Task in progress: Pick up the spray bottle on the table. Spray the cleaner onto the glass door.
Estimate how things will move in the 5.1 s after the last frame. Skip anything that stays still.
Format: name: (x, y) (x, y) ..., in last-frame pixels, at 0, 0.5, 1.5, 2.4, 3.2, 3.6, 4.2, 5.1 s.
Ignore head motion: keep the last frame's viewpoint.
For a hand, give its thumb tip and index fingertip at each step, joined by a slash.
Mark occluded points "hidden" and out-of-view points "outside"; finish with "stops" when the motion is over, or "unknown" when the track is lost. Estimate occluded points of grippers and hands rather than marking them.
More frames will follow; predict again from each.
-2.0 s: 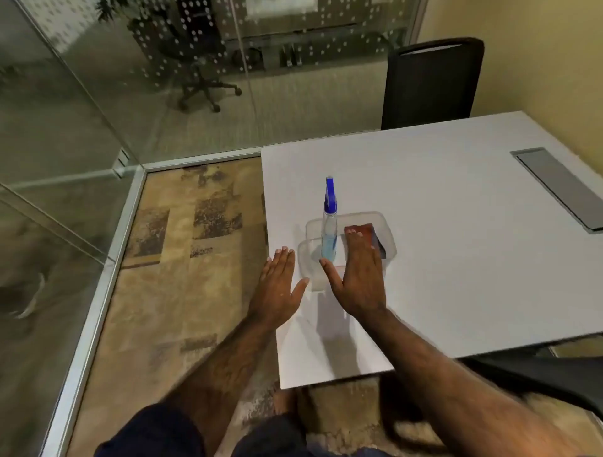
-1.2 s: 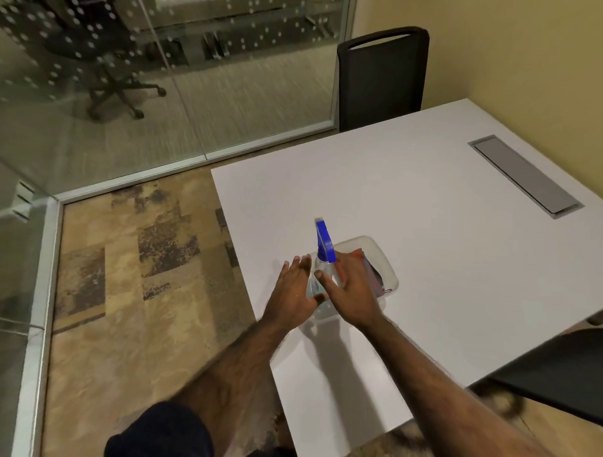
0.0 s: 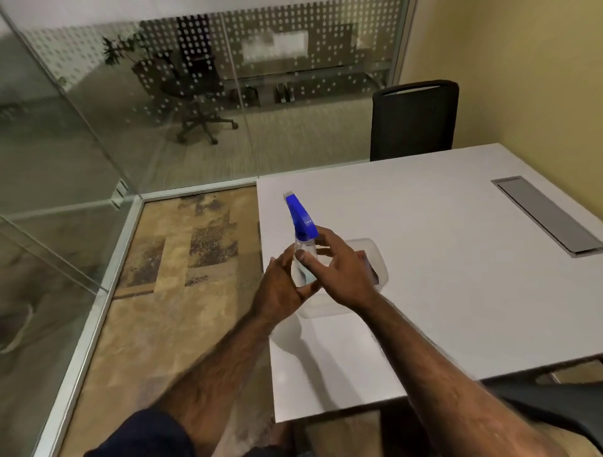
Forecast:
clear spray bottle with blue nozzle: (305, 250) (260, 374) hidden hidden hidden hidden hidden hidden
left hand: (321, 278)/(308, 246) (283, 408)/(252, 368) unknown
right hand: (301, 253)/(307, 231) (216, 384)/(219, 360) unknown

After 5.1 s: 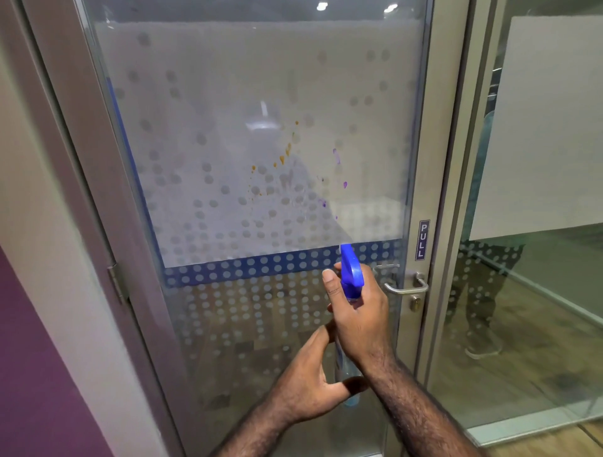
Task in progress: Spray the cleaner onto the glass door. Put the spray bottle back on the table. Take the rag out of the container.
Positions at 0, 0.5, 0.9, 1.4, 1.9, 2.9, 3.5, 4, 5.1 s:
clear spray bottle with blue nozzle: (351, 320) (362, 356) (389, 384) outside hidden hidden hidden hidden hidden
left hand: (370, 379)/(350, 318) (376, 407)/(362, 350) (400, 443)/(386, 378) outside unknown
right hand: (329, 275)/(335, 274) (337, 319)/(345, 304) (370, 370)/(385, 333) outside unknown

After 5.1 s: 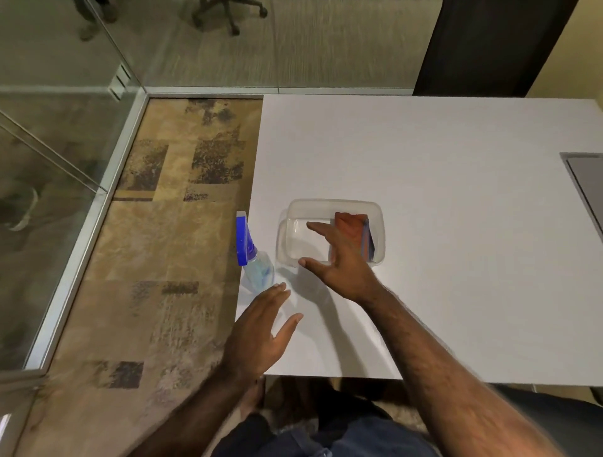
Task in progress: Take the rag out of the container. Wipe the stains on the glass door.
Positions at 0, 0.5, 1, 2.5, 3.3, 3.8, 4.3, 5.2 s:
orange rag: (352, 234) (347, 239) (347, 239) (348, 231) (291, 324) outside outside hidden
left hand: (300, 321)/(288, 294) (335, 243)/(323, 224) (340, 241)/(327, 224) (337, 208)/(340, 207) (237, 351)/(248, 307) outside outside unknown
right hand: (303, 261)/(314, 227) (343, 235)/(348, 214) (346, 235)/(353, 218) (350, 226)/(348, 209) (277, 331)/(323, 267) outside outside unknown

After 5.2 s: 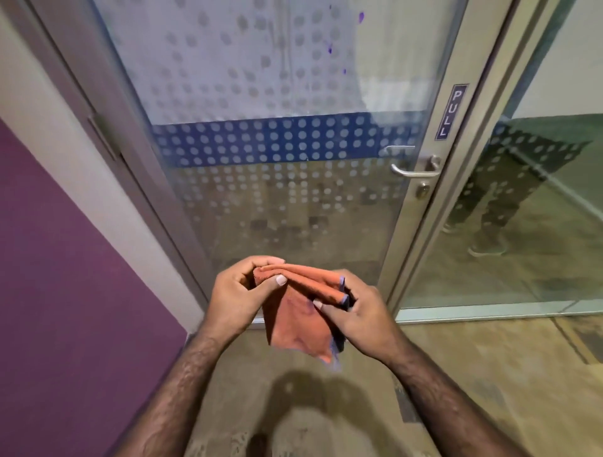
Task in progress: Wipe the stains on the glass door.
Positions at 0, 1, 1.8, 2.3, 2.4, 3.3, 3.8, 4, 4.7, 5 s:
orange rag: (301, 309) (249, 216) (367, 83) (355, 59) (350, 60) (323, 89) (252, 109) (297, 96) (256, 53) (347, 38)
left hand: (282, 281)/(281, 266) (278, 146)/(281, 151) (194, 24)/outside (200, 31)/outside (199, 31)/outside (203, 32)/outside (199, 30)/outside (198, 30)/outside (199, 30)/outside (187, 25)/outside
right hand: (321, 303)/(317, 280) (263, 198)/(281, 160) (355, 68)/(370, 75) (332, 55)/(365, 38) (324, 54)/(355, 30) (306, 98)/(325, 69) (232, 127)/(235, 95) (279, 106)/(295, 77) (241, 72)/(247, 33) (331, 33)/(362, 6)

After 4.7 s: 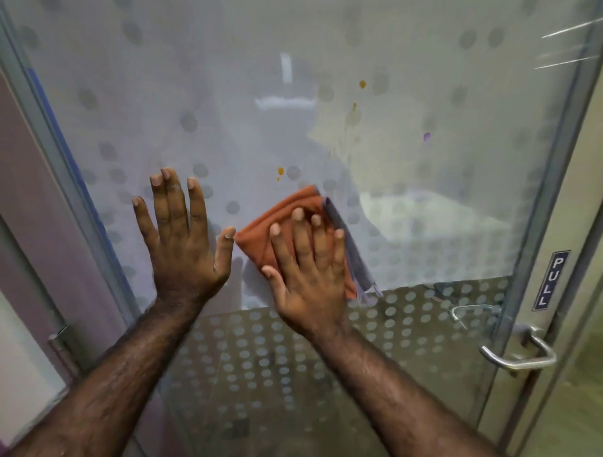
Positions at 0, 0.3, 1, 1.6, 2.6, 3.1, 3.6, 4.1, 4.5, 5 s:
orange rag: (301, 241) (426, 221) (339, 239) (276, 160) (271, 235) (366, 270) (314, 286) (367, 136) (197, 165) (258, 275)
left hand: (227, 223)/(184, 180) (212, 221)/(186, 178) (196, 202)/(176, 157) (197, 203)/(176, 157) (171, 198)/(142, 157) (180, 199)/(143, 158) (183, 200)/(143, 161) (214, 209)/(147, 160) (160, 201)/(118, 164) (209, 279)/(189, 243)
right hand: (279, 262)/(292, 222) (400, 215)/(443, 188) (320, 244)/(345, 205) (246, 189)/(264, 139) (252, 255)/(262, 212) (337, 266)/(380, 244) (301, 294)/(319, 260) (331, 129)/(374, 87) (167, 196)/(165, 144) (229, 312)/(220, 276)

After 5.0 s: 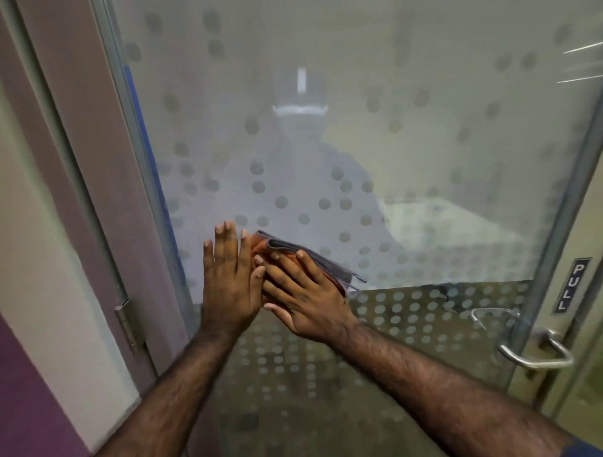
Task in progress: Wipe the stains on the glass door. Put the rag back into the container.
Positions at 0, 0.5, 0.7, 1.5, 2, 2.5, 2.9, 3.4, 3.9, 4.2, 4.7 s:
orange rag: (300, 264) (372, 271) (370, 282) (391, 334) outside outside hidden hidden hidden hidden hidden
left hand: (257, 264)/(242, 232) (327, 279)/(325, 264) (333, 276)/(334, 265) (367, 286)/(373, 273) (438, 402)/(427, 375) outside unknown
right hand: (272, 296)/(267, 262) (351, 298)/(360, 261) (381, 291)/(389, 259) (402, 322)/(402, 310) (482, 431)/(481, 418) outside unknown

